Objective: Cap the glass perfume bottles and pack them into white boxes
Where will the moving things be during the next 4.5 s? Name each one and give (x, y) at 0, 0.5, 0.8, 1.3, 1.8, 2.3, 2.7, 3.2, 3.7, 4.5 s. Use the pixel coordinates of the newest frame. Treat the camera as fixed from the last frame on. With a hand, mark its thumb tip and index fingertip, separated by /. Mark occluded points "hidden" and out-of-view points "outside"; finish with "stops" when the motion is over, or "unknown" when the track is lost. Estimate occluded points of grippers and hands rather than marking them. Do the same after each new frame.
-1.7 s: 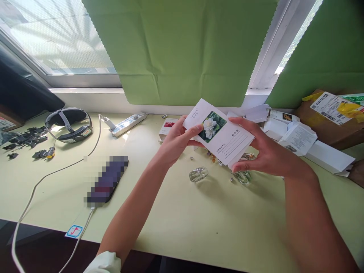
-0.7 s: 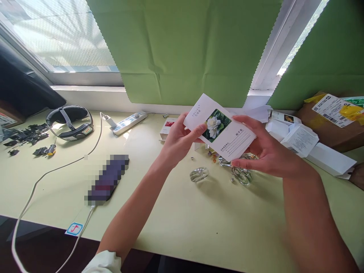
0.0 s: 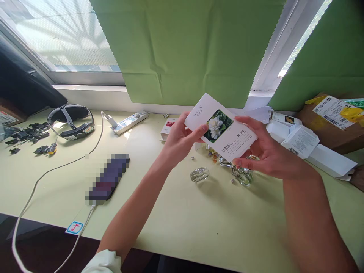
white box with gardenia picture: (221, 128) (220, 129) (220, 129) (221, 129) (222, 135) (224, 138) (225, 139) (226, 140) (221, 141) (222, 143)
left hand: (210, 125)/(205, 118) (210, 124)/(206, 117) (210, 124)/(207, 118) (210, 124)/(207, 119) (208, 128)/(207, 122) (210, 130)/(213, 125) (211, 131)/(212, 127) (213, 133)/(215, 128) (212, 134)/(210, 125) (215, 137)/(211, 130)
right hand: (237, 164)/(235, 120) (235, 162)/(235, 119) (234, 161)/(235, 119) (234, 161)/(236, 119) (238, 166)/(234, 123) (240, 165)/(235, 124) (240, 167)/(236, 124) (243, 167)/(236, 125) (241, 168)/(230, 126) (240, 166)/(231, 126)

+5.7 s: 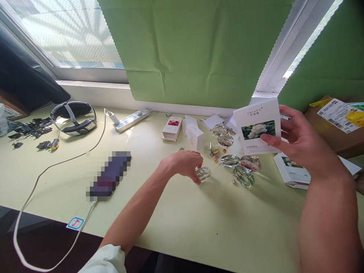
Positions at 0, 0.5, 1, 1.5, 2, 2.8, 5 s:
white box with gardenia picture: (259, 127) (247, 141) (220, 176) (189, 195) stops
clear glass perfume bottle: (202, 174) (205, 166) (205, 163) (204, 160) (206, 160) (207, 159) (214, 159)
left hand: (202, 185)/(199, 170) (201, 170)/(201, 165) (192, 157)/(196, 151) (193, 160)/(196, 157) (196, 152)/(198, 155) (205, 149)/(208, 151) (178, 211)/(188, 181)
right hand: (263, 138)/(273, 107) (252, 146)/(252, 117) (227, 184)/(213, 149) (216, 169)/(213, 166) (210, 162)/(206, 155) (210, 160)/(207, 155) unknown

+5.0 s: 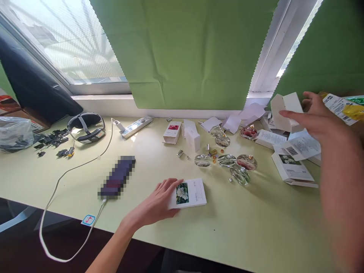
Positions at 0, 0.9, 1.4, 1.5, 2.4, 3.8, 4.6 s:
white box with gardenia picture: (188, 193) (207, 186) (205, 192) stops
plain white cardboard box insert: hidden (245, 149) (234, 159) (231, 157) (227, 155) (232, 149) (231, 141)
left hand: (177, 209)/(185, 180) (204, 164)/(203, 169) (200, 167)/(199, 168) (201, 162)/(201, 161) (216, 150)/(218, 142) (221, 152)/(222, 126) (234, 165)/(238, 124)

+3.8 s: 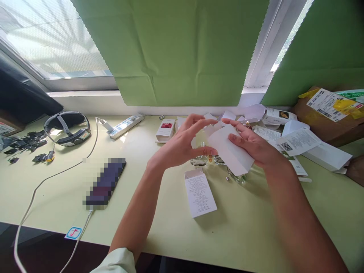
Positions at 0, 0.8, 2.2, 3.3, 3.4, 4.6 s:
plain white cardboard box insert: (230, 149) (230, 141) (220, 135) (221, 139) (220, 139) (206, 146)
left hand: (219, 153)/(219, 125) (232, 166)/(237, 122) (214, 142)/(214, 134) (213, 143)/(217, 134) (212, 143)/(215, 136) (192, 190)/(189, 187)
right hand: (229, 135)/(223, 121) (230, 125)/(230, 115) (225, 136)/(219, 122) (225, 148)/(214, 130) (226, 148)/(214, 129) (219, 152)/(207, 137)

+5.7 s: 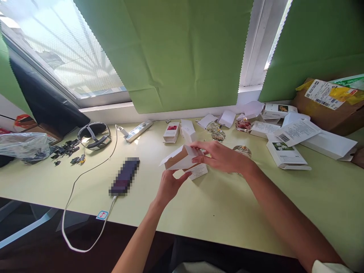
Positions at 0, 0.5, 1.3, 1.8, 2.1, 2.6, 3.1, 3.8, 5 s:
white box with gardenia picture: (197, 171) (209, 165) (206, 167) (205, 167) (205, 166) (205, 166) (205, 166) (203, 167) (201, 165)
plain white cardboard box insert: (181, 159) (193, 148) (188, 151) (185, 152) (194, 148) (196, 147) (197, 148) stops
left hand: (190, 172)/(185, 158) (200, 166)/(194, 152) (199, 167)/(193, 157) (200, 168)/(195, 162) (201, 168)/(194, 160) (201, 168)/(194, 158) (201, 169)/(194, 156) (199, 167)/(194, 157) (198, 166)/(192, 154)
right hand: (192, 161)/(185, 151) (206, 151)/(198, 141) (199, 155)/(193, 146) (195, 153)/(191, 146) (203, 148)/(198, 142) (204, 147)/(201, 140) (206, 149)/(203, 143) (205, 154)/(202, 145) (207, 153)/(207, 145)

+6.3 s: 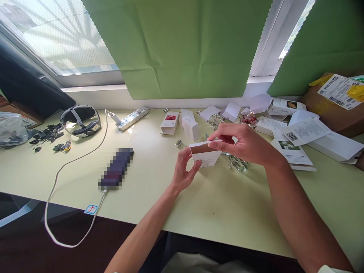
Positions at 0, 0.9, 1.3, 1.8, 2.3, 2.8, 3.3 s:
plain white cardboard box insert: (205, 150) (206, 154) (205, 156) (205, 157) (205, 157) stops
left hand: (200, 164)/(194, 149) (194, 162)/(194, 151) (189, 162)/(193, 153) (191, 159)/(193, 154) stops
right hand: (211, 145)/(209, 146) (212, 143)/(213, 147) (212, 146)/(212, 151) (213, 153)/(216, 157) (214, 157)/(218, 157) (215, 156)/(215, 160) (210, 155)/(209, 158)

